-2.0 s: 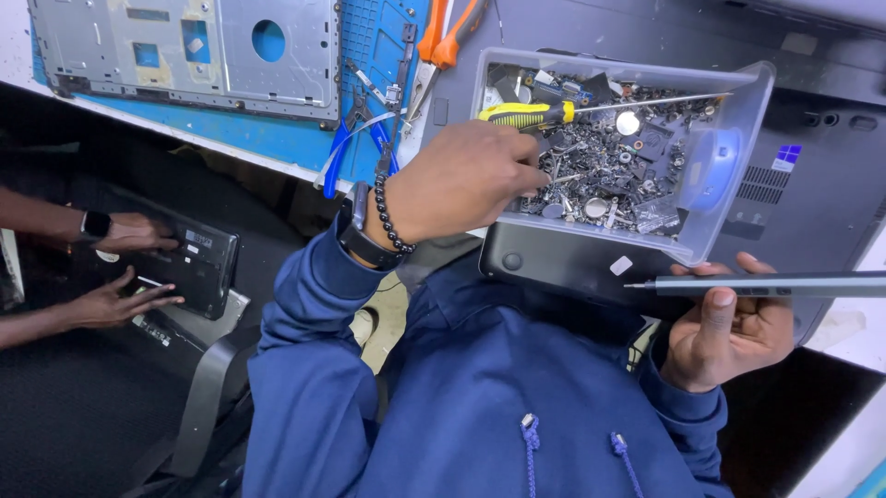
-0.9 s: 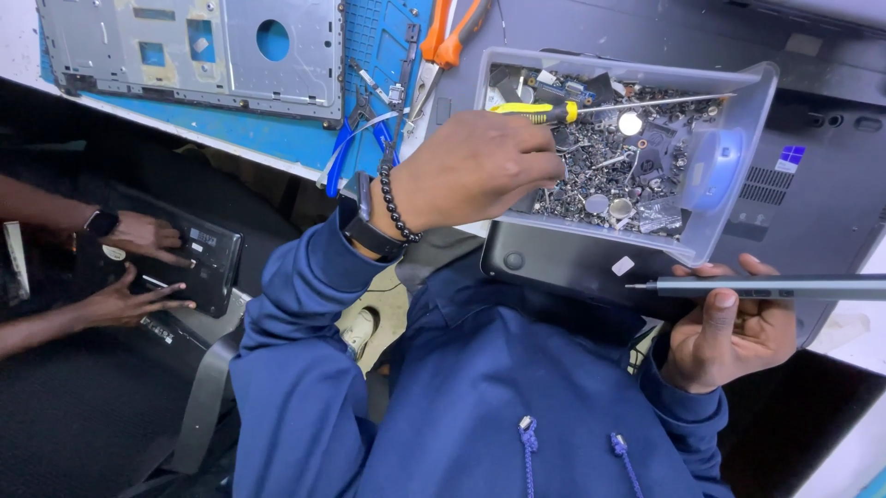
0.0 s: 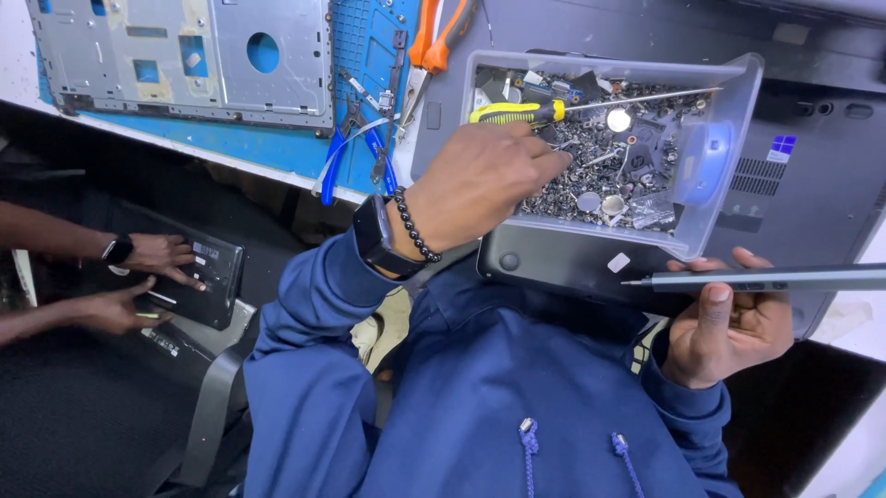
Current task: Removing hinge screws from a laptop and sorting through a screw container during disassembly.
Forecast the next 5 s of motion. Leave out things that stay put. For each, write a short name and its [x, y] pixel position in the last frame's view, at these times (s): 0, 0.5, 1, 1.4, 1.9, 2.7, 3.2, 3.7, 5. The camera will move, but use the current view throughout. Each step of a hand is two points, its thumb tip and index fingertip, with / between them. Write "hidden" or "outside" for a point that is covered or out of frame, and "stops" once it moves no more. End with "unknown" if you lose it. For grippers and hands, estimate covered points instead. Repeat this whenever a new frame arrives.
gray electric pen screwdriver: [766, 279] [766, 281] [770, 281] [764, 281] [768, 280] [745, 297] [768, 298] [791, 304] [784, 318]
left hand: [512, 160]/[539, 175] [532, 165]/[547, 173] [557, 194]/[562, 175] [550, 188]/[572, 166] [535, 182]/[541, 157] [498, 145]/[493, 167] [499, 153]/[491, 179] [520, 173]/[523, 177] [490, 228]/[490, 221]

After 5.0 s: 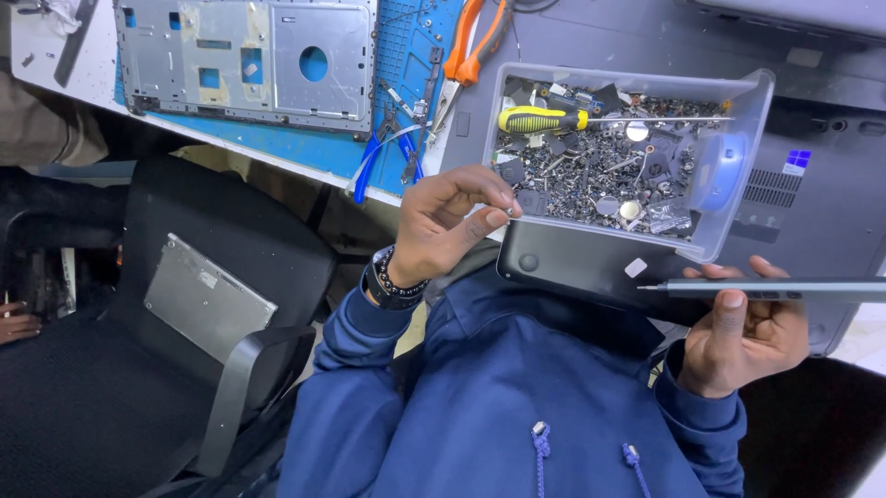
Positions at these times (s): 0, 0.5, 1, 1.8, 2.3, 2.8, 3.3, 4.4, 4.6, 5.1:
gray electric pen screwdriver: [773, 289] [795, 296] [751, 258] [652, 214] [642, 139] stops
yellow and black screwdriver: [581, 120] [581, 120] [581, 120] [581, 120] [581, 120] [581, 120] [581, 120] [705, 77] [721, 69] [728, 83]
clear plastic bin of screws: [626, 158] [626, 158] [626, 158] [626, 158] [626, 158] [607, 159] [628, 214] [616, 219] stops
tiny metal screw: [509, 212] [507, 233] [512, 223] [486, 219] hidden hidden hidden hidden hidden hidden
left hand: [503, 213]/[503, 206] [503, 227]/[501, 224] [512, 231]/[501, 222] [488, 227]/[481, 218] [487, 202]/[470, 189] [521, 93]/[515, 70] [502, 150]/[497, 130] [555, 73]/[578, 55] [547, 75]/[573, 52] [547, 82]/[567, 53]
right hand: [735, 286]/[754, 266] [729, 289]/[749, 267] [728, 288]/[750, 265] [736, 280]/[751, 254] [753, 231]/[809, 217] [645, 178]/[652, 135] [624, 195]/[607, 184] [669, 97]/outside [679, 88]/[728, 18] [693, 100]/[741, 29]

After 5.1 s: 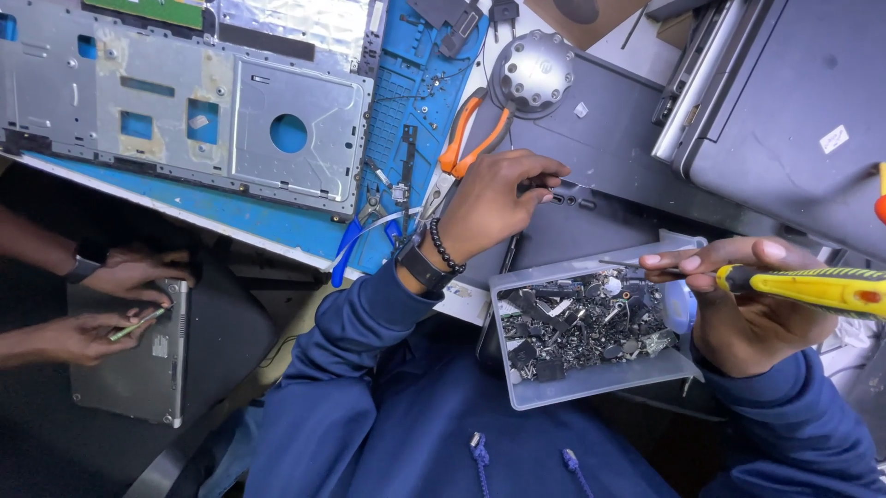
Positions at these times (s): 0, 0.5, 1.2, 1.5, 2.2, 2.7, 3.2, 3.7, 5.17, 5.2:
yellow and black screwdriver: [737, 278] [743, 292] [750, 291] [749, 288] [754, 301] [758, 300] [752, 292] [688, 157] [661, 175] [660, 176]
left hand: [544, 193]/[566, 173] [543, 195]/[567, 174] [543, 190]/[562, 173] [551, 189]/[567, 173] [555, 183]/[566, 176] [535, 180]/[560, 180] [523, 185]/[556, 192] [541, 183]/[561, 171] [532, 186]/[569, 163] [533, 186]/[568, 162]
right hand: [697, 270]/[761, 253] [701, 293]/[766, 267] [707, 293]/[776, 267] [710, 289]/[778, 265] [711, 304]/[776, 277] [723, 309]/[781, 274] [711, 308]/[769, 267] [658, 168]/[689, 147] [637, 181]/[660, 170] [637, 181]/[659, 171]

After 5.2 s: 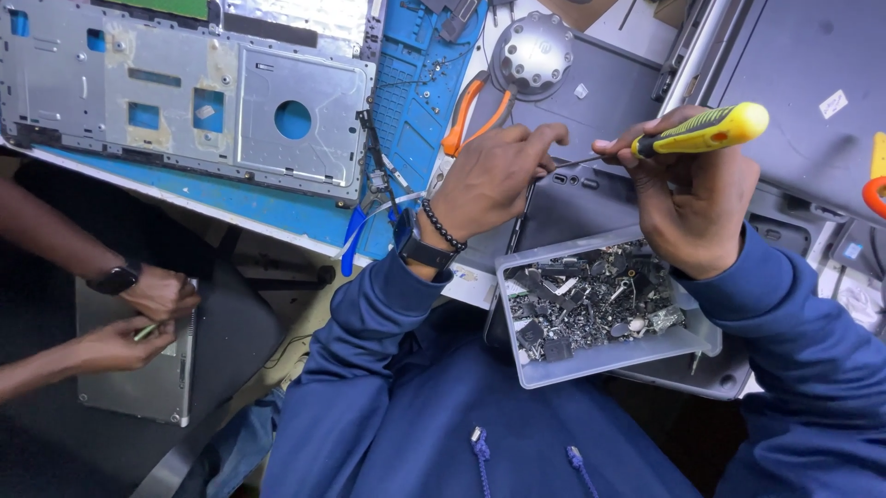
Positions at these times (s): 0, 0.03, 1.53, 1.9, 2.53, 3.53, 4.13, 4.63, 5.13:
yellow and black screwdriver: [653, 144] [653, 144] [652, 124] [676, 145] [643, 146] [638, 137] [649, 130] [646, 140] [633, 135]
left hand: [529, 167]/[564, 141] [530, 168]/[563, 139] [666, 158]/[676, 109] [662, 157]/[660, 160] [615, 155]/[635, 138] [630, 171]/[625, 137] [635, 169]/[640, 123] [635, 170]/[650, 136] [595, 140]/[624, 122]
right hand: [631, 152]/[652, 139] [631, 153]/[652, 139] [630, 156]/[638, 114] [743, 182]/[660, 139] [602, 180]/[682, 144] [599, 161]/[670, 136] [621, 169]/[690, 141] [632, 155]/[672, 130] [670, 143]/[669, 128]

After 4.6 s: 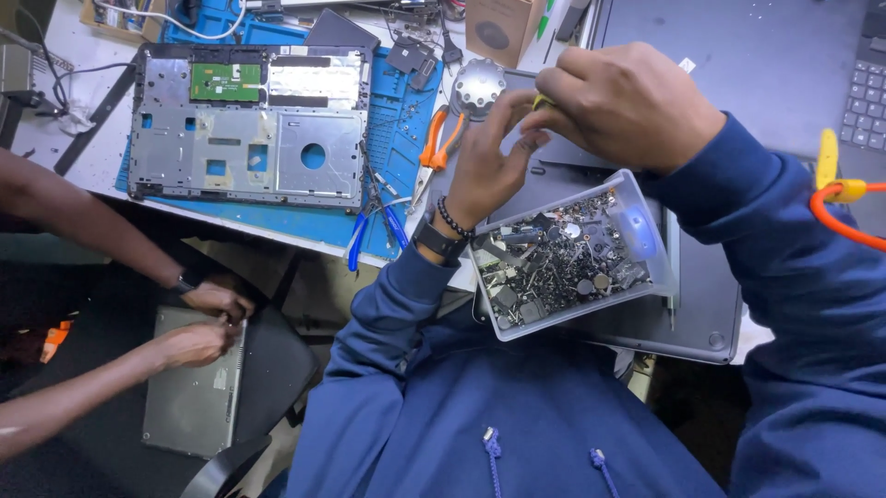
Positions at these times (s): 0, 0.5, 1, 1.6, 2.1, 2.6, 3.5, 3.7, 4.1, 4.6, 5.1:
yellow and black screwdriver: [540, 104] [536, 106] [527, 106] [518, 107] [539, 99] [535, 98] [544, 110] stops
left hand: [542, 128]/[542, 101] [518, 120]/[532, 101] [524, 114]/[531, 110] [512, 118]/[512, 78] [540, 134]/[523, 95] [512, 119]/[525, 99] [489, 164]/[495, 154] [490, 165]/[496, 154] [494, 168]/[500, 156] [505, 175]/[507, 160] [505, 175]/[507, 158]
right hand: [530, 113]/[557, 94] [555, 101]/[550, 90] [551, 106]/[531, 82] [561, 95]/[508, 70] [500, 101]/[574, 97] [511, 114]/[557, 95] [521, 127]/[540, 81] stops

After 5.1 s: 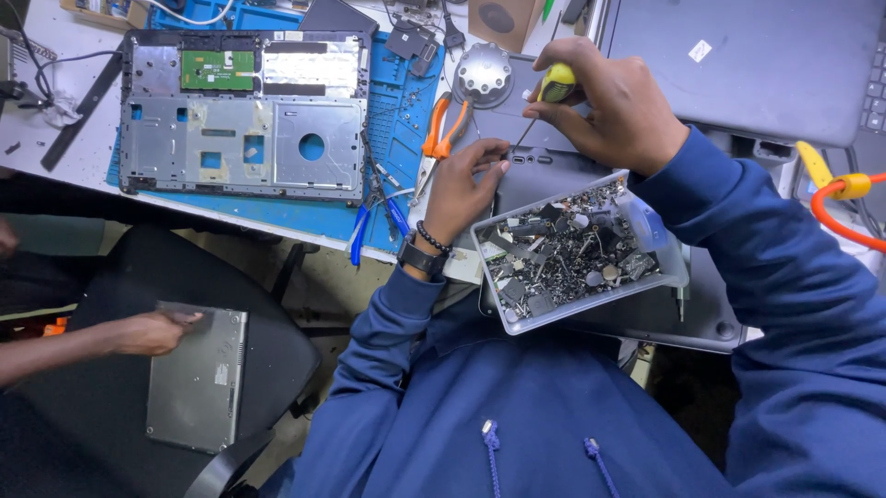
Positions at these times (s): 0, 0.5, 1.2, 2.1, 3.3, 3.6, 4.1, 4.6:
yellow and black screwdriver: [550, 94] [547, 99] [549, 101] [555, 88] [528, 97] [528, 116] [531, 118] [542, 99]
left hand: [508, 163]/[509, 145] [509, 166]/[510, 145] [510, 165]/[511, 144] [560, 124]/[543, 92] [558, 120]/[532, 99] [549, 137]/[552, 108] [552, 135]/[551, 110] [553, 142]/[555, 86]
right hand: [526, 115]/[546, 67] [527, 124]/[543, 75] [542, 113]/[544, 79] [536, 95]/[556, 59] [519, 108]/[541, 73] [570, 102]/[513, 86] [560, 106]/[512, 84] [541, 113]/[542, 96]

